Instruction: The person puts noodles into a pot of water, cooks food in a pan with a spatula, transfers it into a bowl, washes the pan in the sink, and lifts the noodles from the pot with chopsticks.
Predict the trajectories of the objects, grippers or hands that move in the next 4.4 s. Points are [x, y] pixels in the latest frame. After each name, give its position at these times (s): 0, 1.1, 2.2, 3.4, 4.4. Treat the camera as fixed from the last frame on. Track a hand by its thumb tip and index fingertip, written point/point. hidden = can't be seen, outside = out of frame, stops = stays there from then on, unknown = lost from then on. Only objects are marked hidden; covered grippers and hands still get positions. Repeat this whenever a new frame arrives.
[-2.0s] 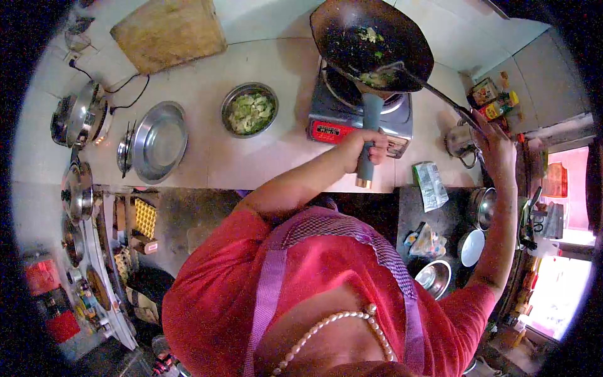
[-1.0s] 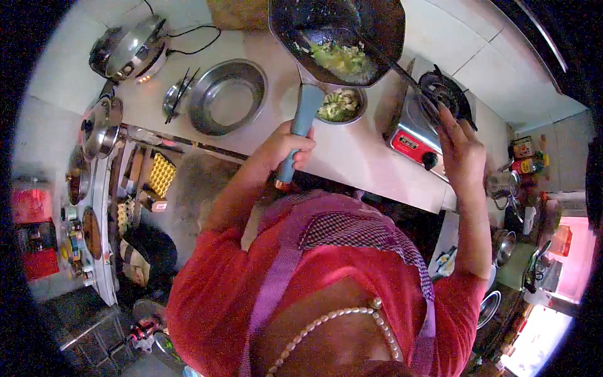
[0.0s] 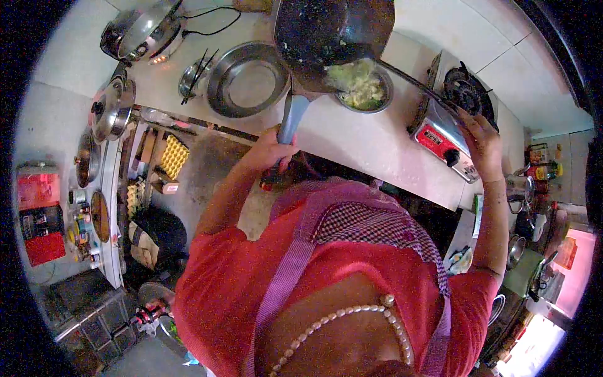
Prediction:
black wok with grey-blue handle: [332, 40] [351, 41] [437, 45] [479, 83] [479, 83]
long metal spatula: [407, 79] [430, 100] [490, 103] [515, 131] [512, 143]
steel bowl of green vegetables: [364, 89] [364, 89] [364, 89] [366, 84] [353, 73]
left hand: [296, 149]/[292, 145] [307, 140]/[298, 130] [405, 119]/[405, 117] [350, 103]/[343, 102] [335, 90]/[330, 84]
right hand: [468, 128]/[463, 110] [472, 153]/[472, 137] [503, 175]/[495, 165] [512, 188]/[510, 183] [496, 210]/[493, 211]

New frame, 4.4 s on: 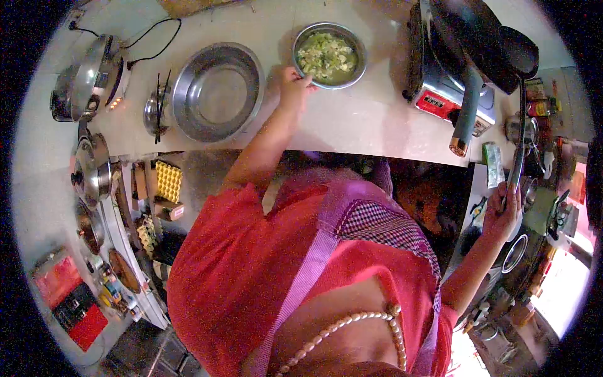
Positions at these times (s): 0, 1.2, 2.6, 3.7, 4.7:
black wok with grey-blue handle: [473, 42] [498, 114] [475, 318] [465, 309] [467, 307]
long metal spatula: [522, 108] [531, 177] [455, 334] [451, 339] [459, 357]
steel bowl of green vegetables: [329, 56] [460, 238] stops
left hand: [311, 76]/[303, 70] [451, 209]/[447, 199] [409, 344]/[412, 336] [412, 326]/[414, 320] [407, 328]/[410, 320]
right hand: [513, 185]/[510, 185] [519, 230]/[519, 210] [502, 298]/[499, 293] [436, 356]/[443, 343] outside/[447, 370]

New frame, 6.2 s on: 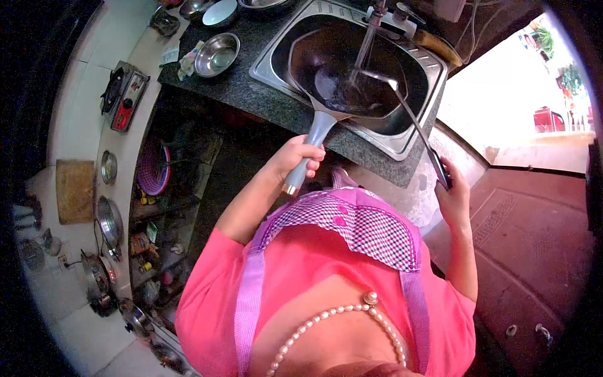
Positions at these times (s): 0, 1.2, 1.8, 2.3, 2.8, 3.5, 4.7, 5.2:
black wok with grey-blue handle: [347, 74] [382, 83] [382, 83] [382, 83] [382, 83] hidden hidden hidden
long metal spatula: [413, 121] [373, 106] [373, 106] [373, 106] hidden hidden hidden hidden
empty medium steel bowl: [217, 55] [217, 55] [217, 55] [223, 56] [229, 57] [135, 286] [123, 315] [118, 313]
metal faucet handle: [405, 11] [420, 19] [415, 38] [404, 23] hidden hidden hidden hidden
left hand: [322, 153]/[320, 148] [310, 146]/[312, 144] [275, 198]/[285, 189] [319, 161]/[324, 152] [281, 167]/[284, 159] [152, 282]/[148, 280] [138, 314]/[136, 312] [129, 315]/[128, 310]
right hand: [442, 185]/[444, 161] [418, 24]/[429, 23] [399, 48]/[401, 45] [421, 26]/[429, 22] [249, 47]/[253, 50] [144, 258]/[143, 255] [117, 274]/[115, 268] [108, 267]/[107, 264]

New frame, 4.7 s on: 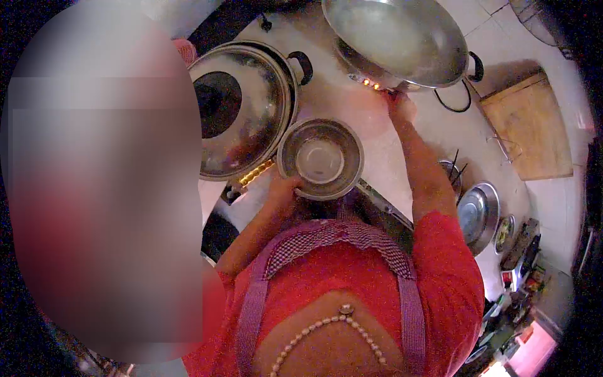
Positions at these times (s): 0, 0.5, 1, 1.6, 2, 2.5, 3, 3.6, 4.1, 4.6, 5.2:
empty medium steel bowl: [320, 159] [336, 145] [369, 143] [341, 146] [334, 143] [347, 146] [348, 149] [350, 148] [341, 147] [338, 143] [343, 134]
pair of black chopsticks: [455, 170] [447, 186] [478, 172] [394, 37] [409, 2] [436, 26] [413, 31] [441, 34] [405, 21] [406, 14] [443, 5]
bunch of pale noodles: [400, 42] [400, 42] [400, 42] [400, 42] [381, 29] [391, 38] [384, 36] [391, 40] [389, 39] [374, 17] outside
left hand: [304, 186]/[302, 164] [312, 168]/[314, 143] [341, 158]/[341, 132] [319, 168]/[310, 144] [316, 171]/[308, 146] [327, 168]/[317, 143] [326, 172]/[318, 147] [328, 169]/[319, 140] [322, 169]/[310, 144] [319, 169]/[310, 143] [317, 158]/[317, 129]
right hand: [383, 92]/[394, 91] [452, 181]/[454, 173] [475, 191]/[477, 185] [392, 34]/[391, 31] outside [438, 17]/[434, 19] [419, 25]/[418, 28] [458, 15]/[449, 24] [412, 9]/[408, 16] [442, 13]/[430, 18] [504, 21]/[489, 20]

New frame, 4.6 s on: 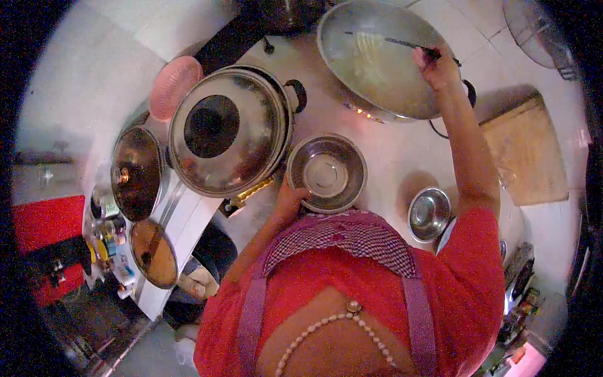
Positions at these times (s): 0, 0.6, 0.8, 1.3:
pair of black chopsticks: [403, 43] [433, 30] [437, 25] [458, 28]
bunch of pale noodles: [369, 49] [394, 34] stops
left hand: [309, 194]/[302, 169] [307, 185]/[309, 157] [302, 186]/[306, 156] [304, 188]/[305, 163]
right hand: [436, 43]/[425, 48] [495, 51]/[479, 52] [500, 46]/[485, 49] [509, 49]/[491, 48]

